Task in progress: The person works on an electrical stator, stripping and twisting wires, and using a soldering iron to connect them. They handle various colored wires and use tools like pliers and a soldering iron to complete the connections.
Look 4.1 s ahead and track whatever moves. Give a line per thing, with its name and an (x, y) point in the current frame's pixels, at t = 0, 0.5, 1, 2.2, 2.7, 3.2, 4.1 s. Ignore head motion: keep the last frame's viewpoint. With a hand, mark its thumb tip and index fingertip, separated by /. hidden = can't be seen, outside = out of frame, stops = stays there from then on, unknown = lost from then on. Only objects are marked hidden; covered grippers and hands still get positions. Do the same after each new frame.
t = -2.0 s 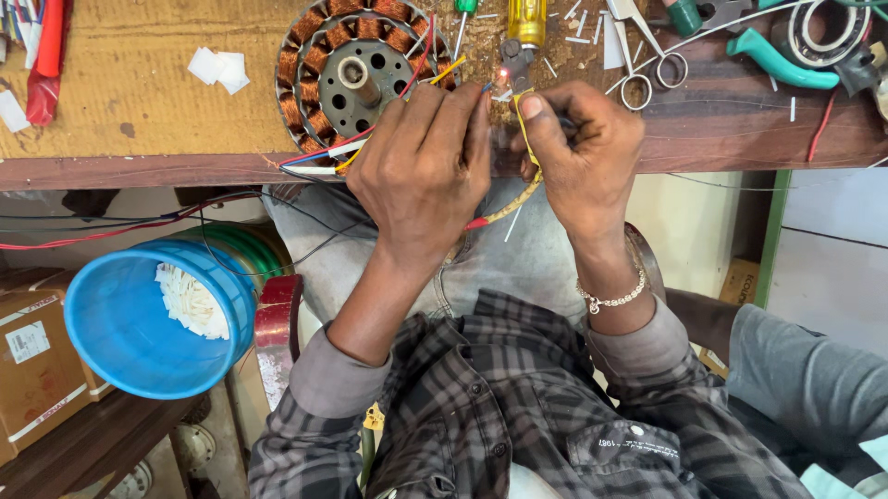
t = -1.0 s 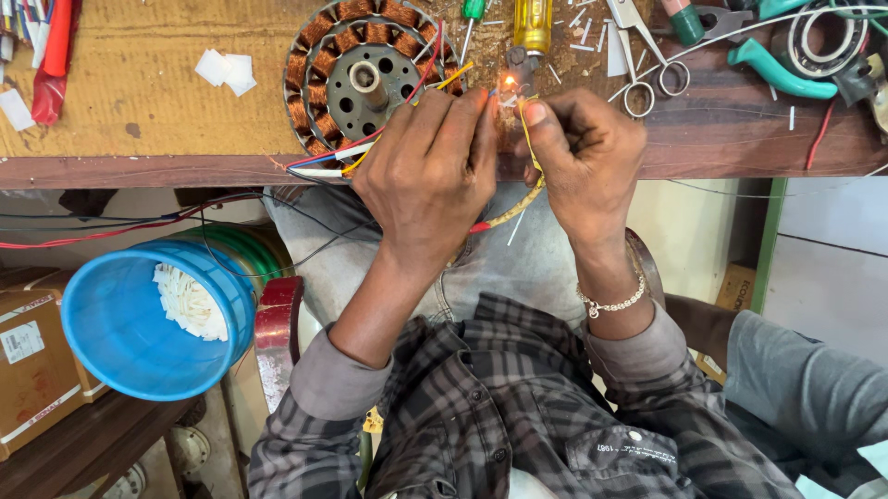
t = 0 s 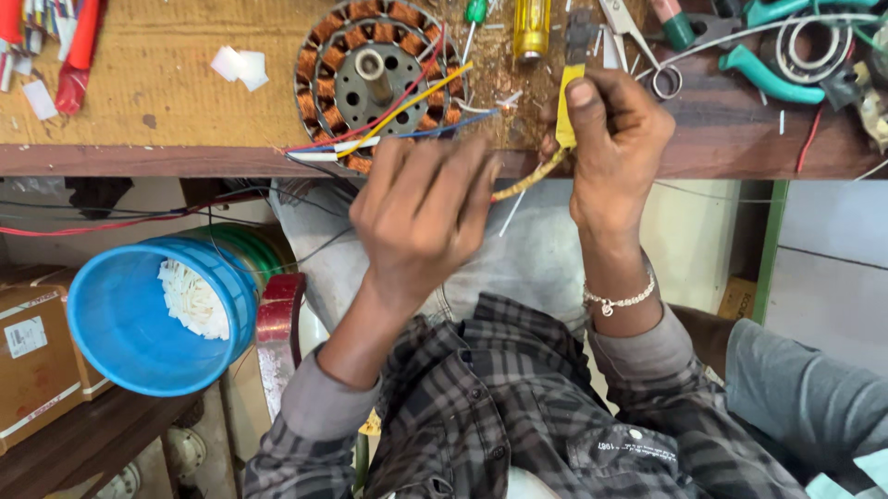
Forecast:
copper-wound stator with colored lead wires: (377, 83) (377, 83) (377, 83) (350, 81) (354, 86) (355, 88) (344, 84)
yellow-taped soldering tool with red cable: (570, 94) (458, 239) (184, 57) (112, 18) stops
left hand: (488, 157)/(477, 138) (480, 269)/(443, 222) (198, 78)/(201, 65) (237, 122)/(230, 106) (254, 118)/(249, 103) (257, 111)/(255, 100) (428, 103)/(406, 58)
right hand: (578, 81)/(562, 80) (467, 232)/(473, 221) (546, 224)/(533, 235) (460, 17)/outside (448, 14)/outside (457, 15)/outside (472, 24)/outside

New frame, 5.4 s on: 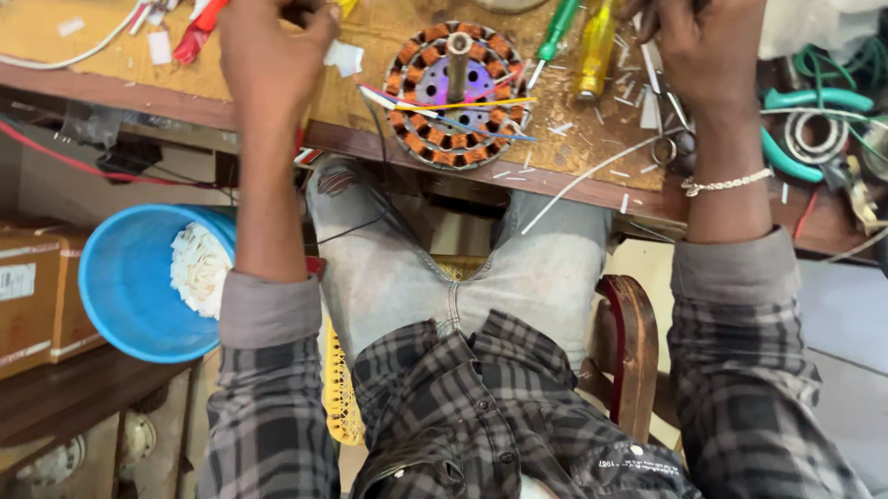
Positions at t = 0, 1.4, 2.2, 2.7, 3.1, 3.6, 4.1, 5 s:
yellow-taped soldering tool with red cable: (341, 8) (583, 85) (571, 82) stops
left hand: (332, 10)/(313, 2) (531, 87)/(526, 61) (533, 75)/(520, 72) (535, 73)/(522, 74) stops
right hand: outside/(639, 8) (584, 99)/(569, 94) (576, 99)/(564, 97) stops

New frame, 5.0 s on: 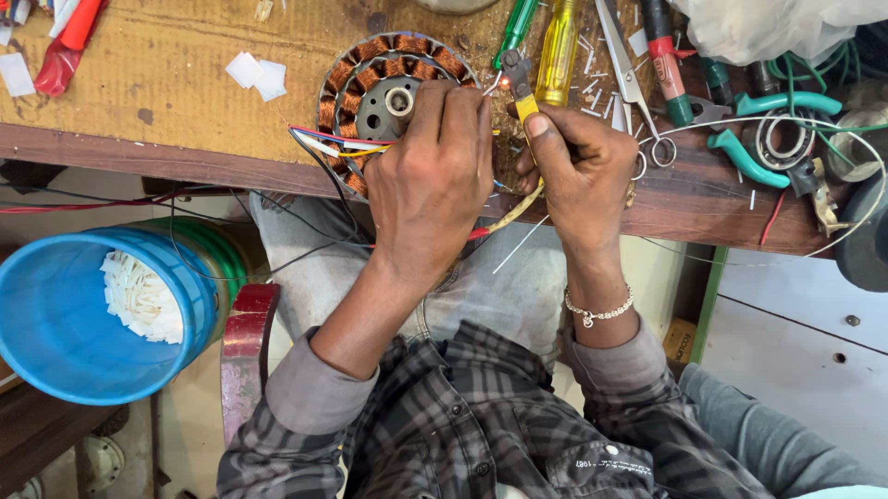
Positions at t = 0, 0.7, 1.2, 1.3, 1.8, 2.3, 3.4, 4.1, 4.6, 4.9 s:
copper-wound stator with colored lead wires: (391, 108) (391, 108) (391, 108) (391, 108) (391, 108) (391, 108) (391, 108) (409, 134) stops
yellow-taped soldering tool with red cable: (527, 107) (526, 107) (524, 107) (524, 106) (578, 87) (594, 169) hidden (174, 166) (174, 166) hidden
thin black wire: (315, 249) (315, 249) (315, 249) (315, 249) (315, 249) (315, 249) (315, 249) (328, 245) (231, 279) (261, 277)
left hand: (488, 103)/(472, 108) (489, 106)/(470, 111) (492, 102)/(469, 114) (491, 104)/(470, 113) (486, 106)/(468, 109) (479, 275)/(473, 237) (233, 15)/(200, 16) (300, 191)/(285, 177) (340, 236)/(338, 222) (338, 235)/(347, 221)
right hand: (534, 119)/(522, 111) (534, 120)/(522, 118) (530, 119)/(518, 116) (530, 119)/(518, 115) (576, 95)/(557, 84) (595, 161)/(583, 136) (588, 273)/(565, 264) (426, 321)/(417, 311) (350, 264)/(362, 218) (371, 239)/(385, 219)

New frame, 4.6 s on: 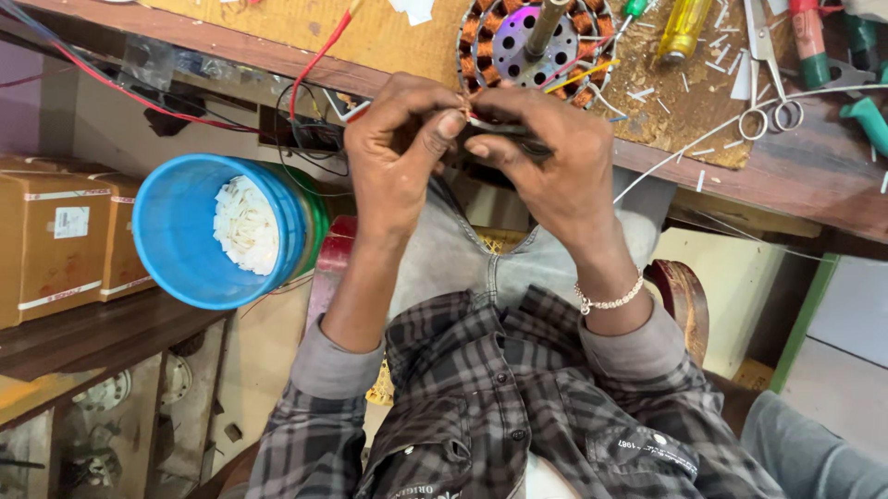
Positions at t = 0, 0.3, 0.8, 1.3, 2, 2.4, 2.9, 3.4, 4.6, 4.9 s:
thin black wire: (319, 190) (347, 193) hidden hidden hidden hidden hidden hidden hidden (459, 200)
left hand: (458, 118)/(455, 110) (460, 113)/(465, 108) (451, 140)/(448, 126) (434, 139)/(420, 109) (465, 102)/(474, 92) (446, 108)/(440, 100) (458, 145)/(429, 123) (443, 97)/(437, 88) (419, 90)/(415, 58) (474, 138)/(469, 141)
right hand: (465, 142)/(485, 99) (481, 133)/(498, 115) (473, 130)/(493, 118) (470, 118)/(493, 116) (507, 105)/(517, 104) (465, 104)/(491, 99) (475, 86)/(486, 83) (462, 87)/(486, 82) (462, 95)/(475, 94) (462, 92)/(480, 88)

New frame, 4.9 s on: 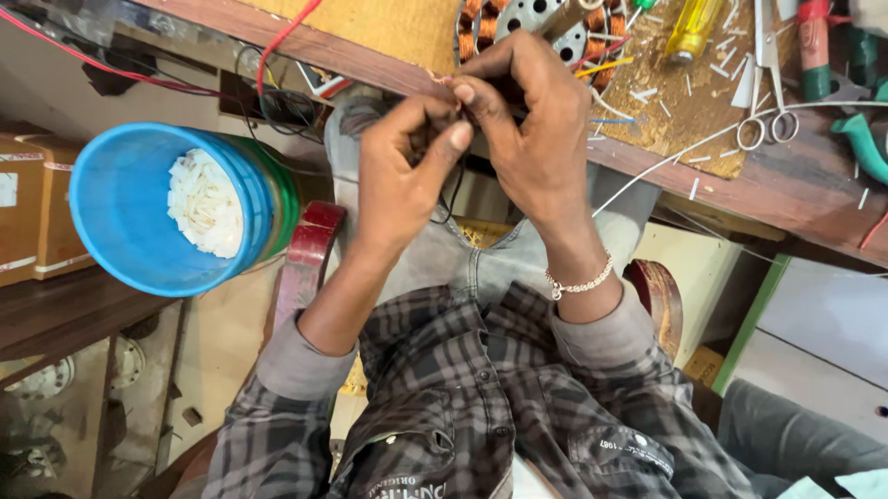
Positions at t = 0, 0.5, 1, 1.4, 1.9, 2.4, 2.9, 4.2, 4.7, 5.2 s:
copper-wound stator with colored lead wires: (541, 30) (557, 25) (533, 34) (546, 34) (558, 24) outside (569, 55) (498, 28) (506, 35) (515, 31)
thin black wire: (452, 194) (450, 229) stops
left hand: (470, 126)/(464, 129) (386, 173)/(388, 144) (430, 92)/(426, 42) (436, 39)/outside (439, 14)/(438, 13) (521, 67)/(528, 0) outside (480, 248)/(472, 240) (487, 245)/(479, 237) (496, 260)/(482, 244)
right hand: (460, 75)/(480, 72) outside (686, 33)/(649, 26) (696, 99)/(673, 79) (697, 78)/(670, 57) (535, 60)/outside (866, 44)/(827, 38) (489, 259)/(506, 201) (515, 247)/(537, 215) (499, 249)/(520, 216)

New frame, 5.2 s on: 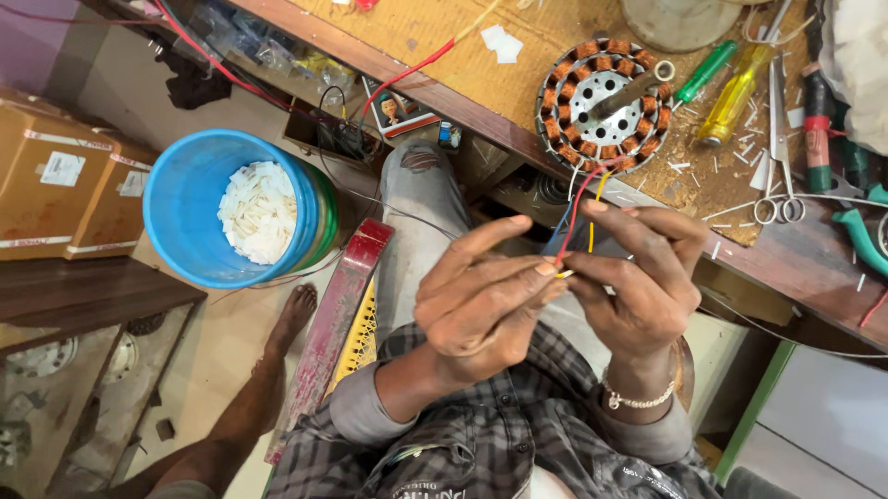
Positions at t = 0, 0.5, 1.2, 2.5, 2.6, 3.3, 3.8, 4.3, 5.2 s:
copper-wound stator with colored lead wires: (605, 107) (632, 93) (616, 107) (607, 102) (603, 101) (607, 105) (606, 115) (621, 117) (603, 115)
left hand: (554, 280)/(549, 262) (512, 238)/(505, 230) (456, 210)/(445, 210) (571, 158)/(577, 136) (565, 157)/(570, 132) (559, 162)/(560, 140) (549, 177)/(546, 160) (579, 167)/(585, 156) (543, 191)/(544, 178)
right hand: (548, 278)/(571, 252) (528, 266)/(544, 226) (514, 226)/(533, 221) (582, 168)/(592, 152) (579, 166)/(594, 149) (562, 162)/(580, 154) (575, 170)/(585, 161) (638, 195)/(653, 186) (557, 182)/(579, 173)

